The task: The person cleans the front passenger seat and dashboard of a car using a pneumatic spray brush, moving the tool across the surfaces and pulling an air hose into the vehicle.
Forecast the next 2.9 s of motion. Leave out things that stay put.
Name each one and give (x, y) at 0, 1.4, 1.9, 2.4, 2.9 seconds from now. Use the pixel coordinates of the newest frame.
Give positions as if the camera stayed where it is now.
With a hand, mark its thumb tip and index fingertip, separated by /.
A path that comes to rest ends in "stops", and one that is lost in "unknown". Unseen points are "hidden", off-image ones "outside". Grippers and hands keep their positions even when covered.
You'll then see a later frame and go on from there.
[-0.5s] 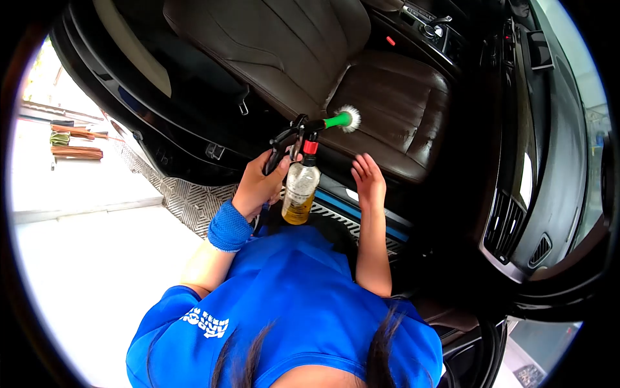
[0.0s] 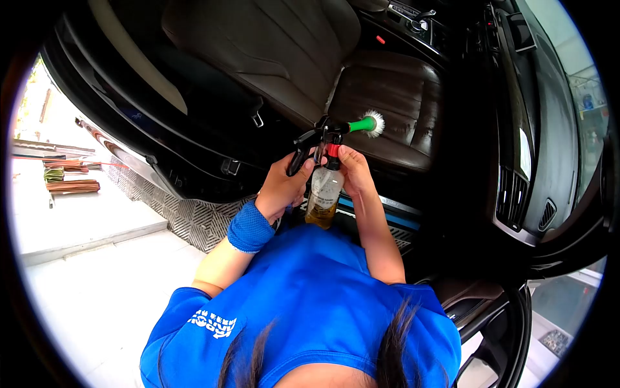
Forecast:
pneumatic spray brush gun with bottle: (329, 163) (413, 205) (420, 190) (424, 193) (433, 211)
orange air hose: hidden (342, 233) (325, 232) (329, 236) (325, 241)
left hand: (312, 159)/(319, 154) (345, 231)/(346, 226) (287, 226)/(292, 223) (291, 229)/(298, 227) (283, 228)/(289, 218)
right hand: (341, 146)/(327, 150) (437, 202)/(427, 200) (443, 171)/(436, 179) (443, 174)/(437, 182) (447, 204)/(443, 209)

